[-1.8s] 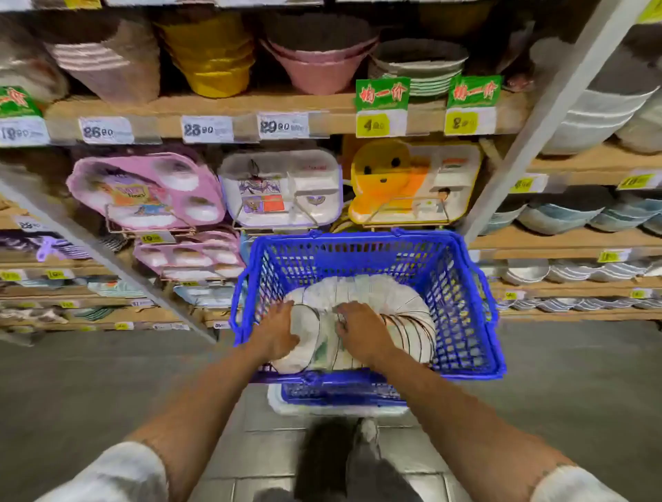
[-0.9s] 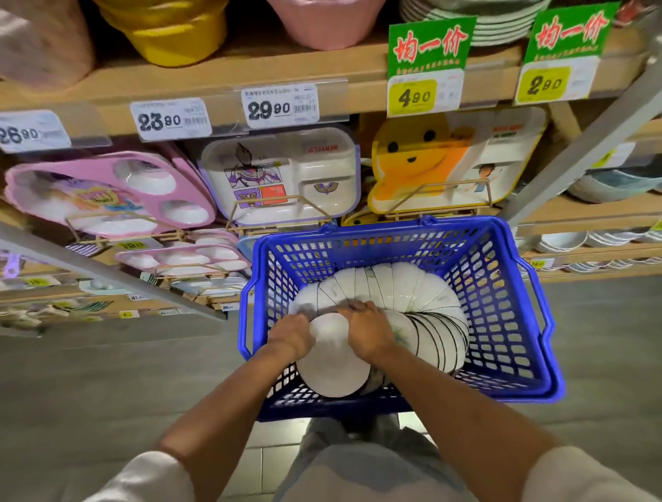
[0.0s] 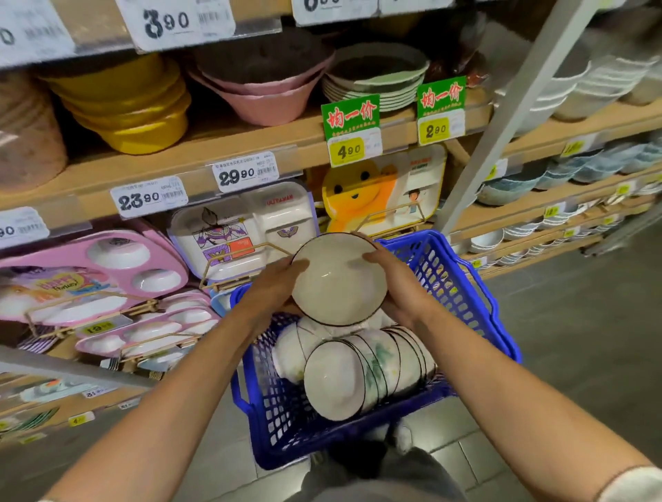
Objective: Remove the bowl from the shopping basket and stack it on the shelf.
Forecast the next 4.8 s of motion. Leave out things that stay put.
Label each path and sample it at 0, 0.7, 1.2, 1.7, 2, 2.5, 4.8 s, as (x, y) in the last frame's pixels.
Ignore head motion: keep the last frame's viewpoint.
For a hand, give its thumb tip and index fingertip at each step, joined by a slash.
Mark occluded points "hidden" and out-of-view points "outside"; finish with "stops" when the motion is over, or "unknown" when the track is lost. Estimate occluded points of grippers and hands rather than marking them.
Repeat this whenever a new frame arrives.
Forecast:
white floral bowl with dark rim: (338, 279) outside outside outside outside outside hidden
left hand: (304, 258)/(308, 260) (610, 152)/(613, 150) outside outside outside outside (556, 315)/(554, 308)
right hand: (364, 258)/(351, 237) outside outside outside outside outside outside

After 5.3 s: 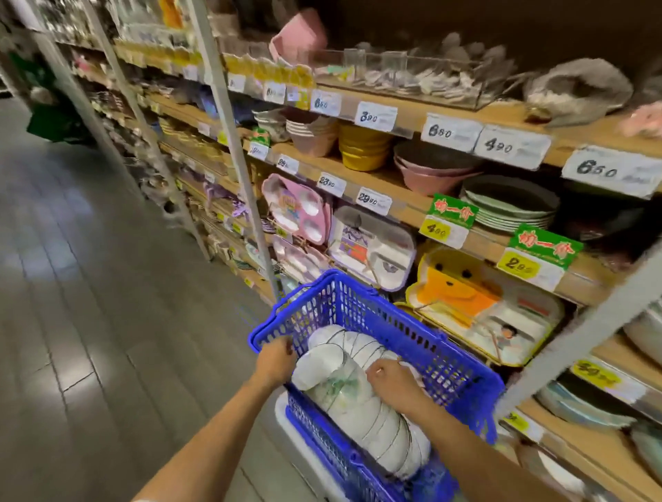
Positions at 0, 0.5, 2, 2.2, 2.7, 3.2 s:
white floral bowl with dark rim: (324, 371) (323, 372) outside hidden hidden hidden
left hand: (288, 352)/(291, 358) (307, 360)/(310, 352) outside unknown

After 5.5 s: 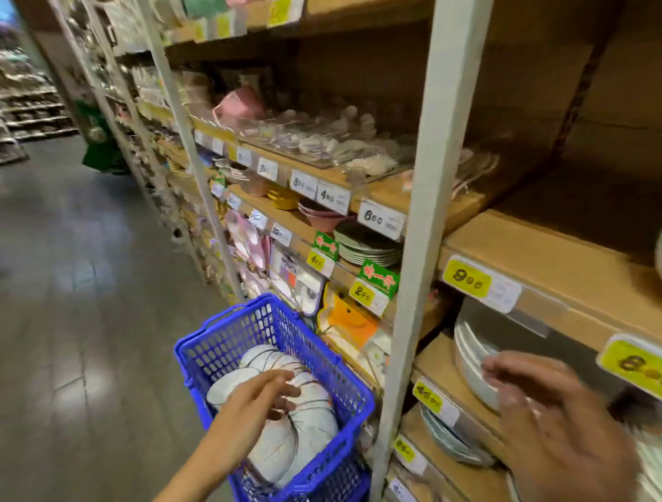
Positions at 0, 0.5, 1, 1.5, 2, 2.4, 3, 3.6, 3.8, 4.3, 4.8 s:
white floral bowl with dark rim: (232, 387) (223, 374) (233, 384) (223, 302) (248, 262) (354, 358) hidden outside outside outside outside
left hand: (280, 383)/(297, 386) (220, 365)/(227, 360) (225, 375)/(239, 369) (219, 297)/(231, 300) (253, 238)/(281, 242) (347, 291)/(381, 292) outside outside outside outside outside
right hand: (508, 376)/(494, 356) (256, 390)/(257, 389) (258, 389)/(260, 390) (249, 292)/(263, 282) (300, 263)/(312, 240) (461, 366)/(459, 315) unknown

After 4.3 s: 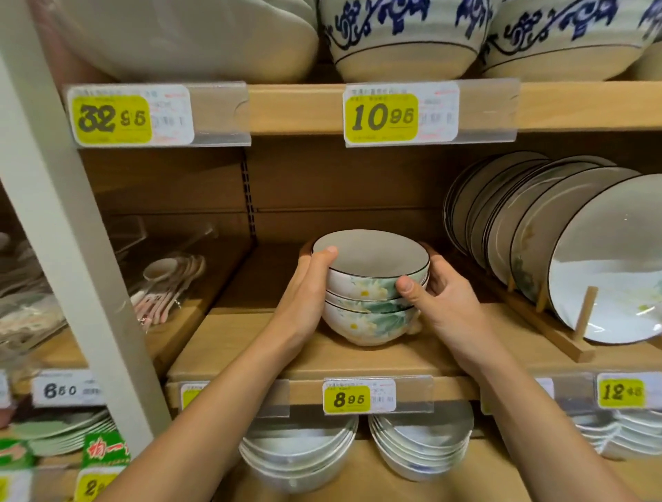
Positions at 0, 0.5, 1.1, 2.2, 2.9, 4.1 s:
white floral bowl with dark rim: (370, 266) (376, 265) (368, 282) stops
left hand: (336, 245)/(347, 250) (334, 243)/(342, 250) outside/(173, 486) outside outside outside
right hand: (391, 279)/(397, 251) (398, 275)/(396, 247) (317, 470)/(308, 439) outside outside outside

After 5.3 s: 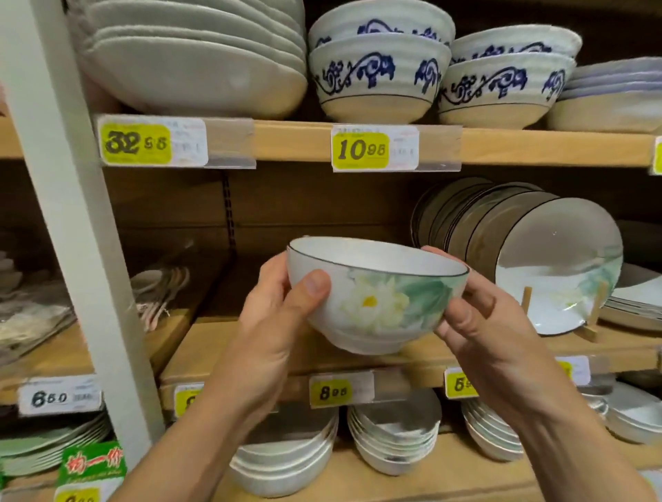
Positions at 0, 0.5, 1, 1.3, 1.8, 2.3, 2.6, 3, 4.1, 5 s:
white floral bowl with dark rim: (376, 294) (367, 225) (351, 252) (352, 253) (346, 255) stops
left hand: (333, 290)/(327, 236) (328, 219)/(330, 213) (320, 259)/(325, 248) (324, 258)/(325, 248) (267, 318)/(258, 284) outside unknown
right hand: (453, 320)/(418, 255) (405, 240)/(400, 202) (379, 265)/(371, 243) (382, 268)/(376, 241) (405, 292)/(417, 257) outside outside outside outside outside

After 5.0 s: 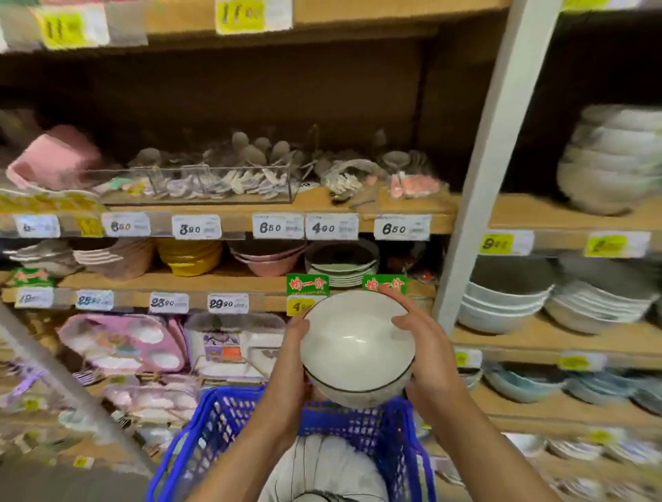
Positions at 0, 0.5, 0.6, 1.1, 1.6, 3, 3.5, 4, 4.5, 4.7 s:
white floral bowl with dark rim: (615, 144) (615, 144) (615, 144) (615, 144) (615, 144) (615, 144) (615, 144) (615, 144) (626, 152) (630, 152)
white floral bowl with dark rim: (621, 119) (621, 119) (621, 119) (621, 119) (621, 119) (621, 119) (621, 119) (621, 119) (631, 134) (634, 134)
white floral bowl with dark rim: (358, 347) (641, 331) outside outside outside outside (647, 102) outside (656, 101) (659, 100)
left hand: (309, 321)/(334, 314) (601, 297)/(588, 258) outside/(656, 254) outside outside outside outside/(605, 107) outside/(608, 121) outside/(568, 137) (637, 185)/(579, 148)
right hand: (390, 321)/(376, 288) outside/(661, 264) outside outside outside outside outside/(637, 98) outside/(645, 103) outside/(644, 132) (658, 176)/(658, 143)

